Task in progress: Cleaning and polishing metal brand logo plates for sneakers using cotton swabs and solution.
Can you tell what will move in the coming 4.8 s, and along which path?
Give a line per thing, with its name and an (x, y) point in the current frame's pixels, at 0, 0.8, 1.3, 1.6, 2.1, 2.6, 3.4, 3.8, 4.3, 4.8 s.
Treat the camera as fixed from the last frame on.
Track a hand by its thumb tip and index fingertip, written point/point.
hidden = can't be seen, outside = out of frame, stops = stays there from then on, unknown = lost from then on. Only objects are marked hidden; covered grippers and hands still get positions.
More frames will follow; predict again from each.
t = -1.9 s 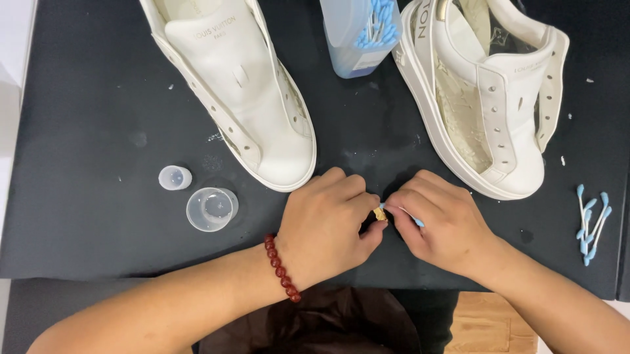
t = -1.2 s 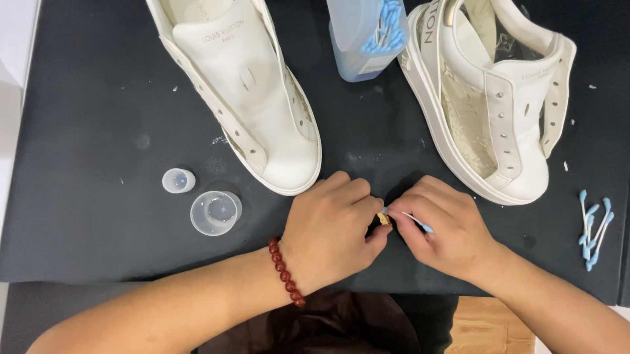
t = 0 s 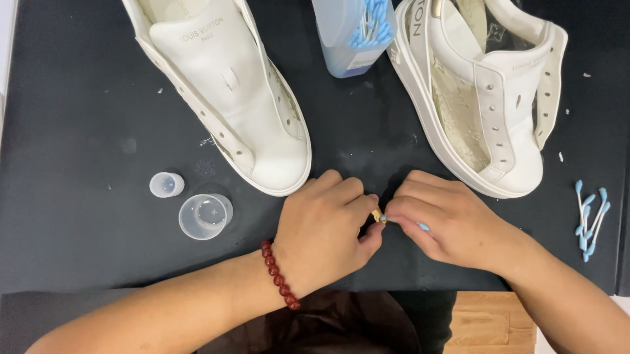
blue-tipped cotton swab: (406, 222) (403, 218) (415, 214) (416, 217) (409, 212) (409, 213) (409, 215) (385, 205) (379, 210) (379, 208)
right hand: (397, 224)/(391, 215) (392, 220)/(387, 213) (404, 220)/(401, 209) (403, 226)/(403, 219) (402, 222)/(395, 214) (397, 221)/(383, 205) (403, 216)/(402, 205) (394, 213)/(393, 201) (391, 225)/(386, 208) (391, 219)/(388, 206)

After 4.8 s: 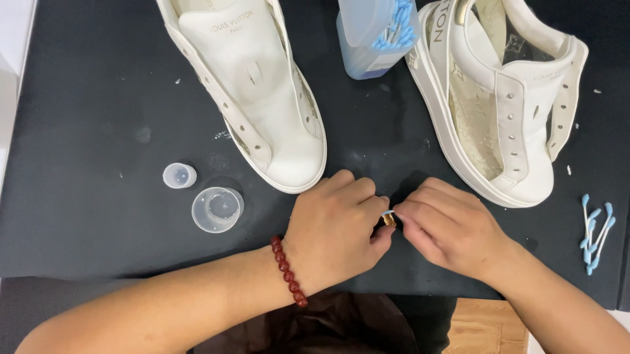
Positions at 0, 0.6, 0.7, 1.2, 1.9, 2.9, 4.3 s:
right hand: (401, 223)/(400, 211) (404, 220)/(401, 209) (407, 215)/(407, 209) (399, 224)/(397, 213) (407, 221)/(406, 210) (415, 216)/(416, 212) (411, 222)/(409, 215)

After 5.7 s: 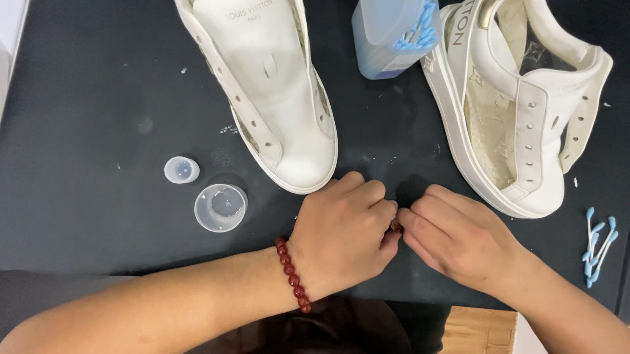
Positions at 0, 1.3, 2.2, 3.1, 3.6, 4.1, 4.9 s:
small gold metal logo plate: (395, 225) (397, 223) (394, 225) (411, 230) (415, 237) (415, 230) (415, 219)
blue-tipped cotton swab: hidden (411, 214) (394, 219) (455, 223) (449, 238) (448, 224) (420, 224)
left hand: (390, 232)/(381, 227) (395, 235)/(394, 216) (391, 232)/(387, 220) (392, 236)/(418, 218) (391, 250)/(391, 248) (397, 241)/(400, 236) (395, 234)/(395, 227)
right hand: (407, 233)/(402, 218) (421, 225)/(422, 215) (407, 236)/(403, 220) (440, 227)/(444, 221) (438, 242)/(443, 240) (431, 227)/(437, 219) (434, 235)/(431, 224)

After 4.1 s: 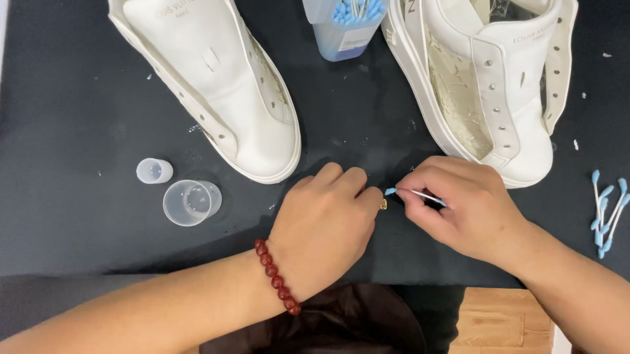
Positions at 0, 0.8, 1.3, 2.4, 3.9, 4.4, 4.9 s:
blue-tipped cotton swab: (417, 195) (394, 198) (410, 202) (389, 197) stops
right hand: (402, 200)/(406, 191) (408, 208)/(403, 197) (399, 213)/(396, 201) (399, 203)/(396, 194) stops

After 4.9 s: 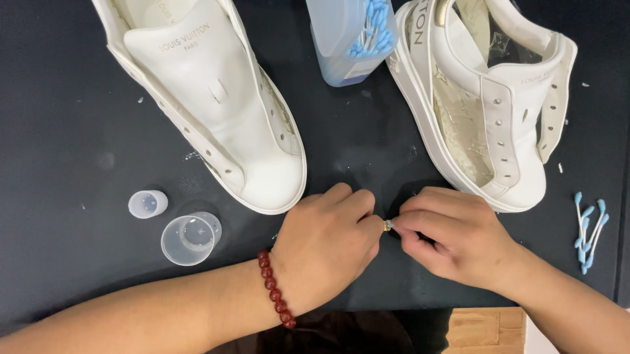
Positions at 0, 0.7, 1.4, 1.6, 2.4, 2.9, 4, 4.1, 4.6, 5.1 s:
small gold metal logo plate: (386, 226) (385, 227) (386, 227) (385, 227) (383, 225) (384, 224) (373, 217) (370, 213) (356, 216) (340, 208)
blue-tipped cotton swab: (391, 223) (391, 225) (391, 225) (392, 229) (391, 224) (390, 218) (437, 213) (441, 209) (433, 203) (441, 212)
left hand: (371, 241)/(367, 239) (371, 244)/(368, 239) (372, 243)/(369, 239) (372, 243)/(370, 238) (371, 242)/(366, 240) (371, 241)/(367, 239) (366, 240)/(376, 230) (368, 239)/(372, 231) (368, 242)/(384, 231) (373, 257)/(396, 244)
right hand: (403, 231)/(400, 225) (403, 236)/(403, 229) (404, 234)/(402, 227) (404, 238)/(401, 231) (404, 232)/(403, 229) (403, 226)/(402, 222) (428, 221)/(431, 213) (433, 218)/(436, 208) (448, 217)/(453, 209) (542, 272)/(567, 271)

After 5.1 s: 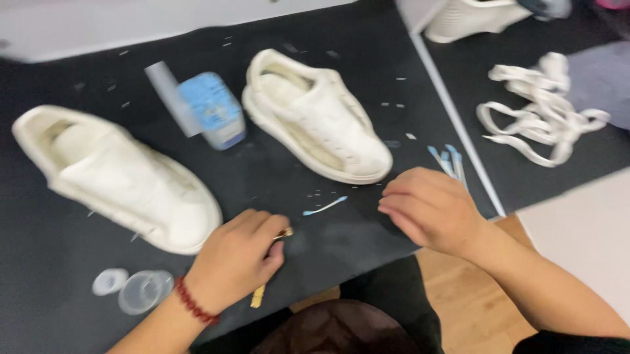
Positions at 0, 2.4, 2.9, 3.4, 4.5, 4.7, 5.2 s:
small gold metal logo plate: (283, 234) (297, 207) (297, 207) (296, 207) (346, 305) (356, 323) (346, 332)
gray cloth: (602, 79) outside (401, 343) (369, 307) (389, 339) outside outside
left hand: (279, 246)/(283, 230) outside (296, 261)/(294, 236) (294, 227)/(290, 221) outside outside outside
right hand: (382, 210)/(387, 201) outside unknown

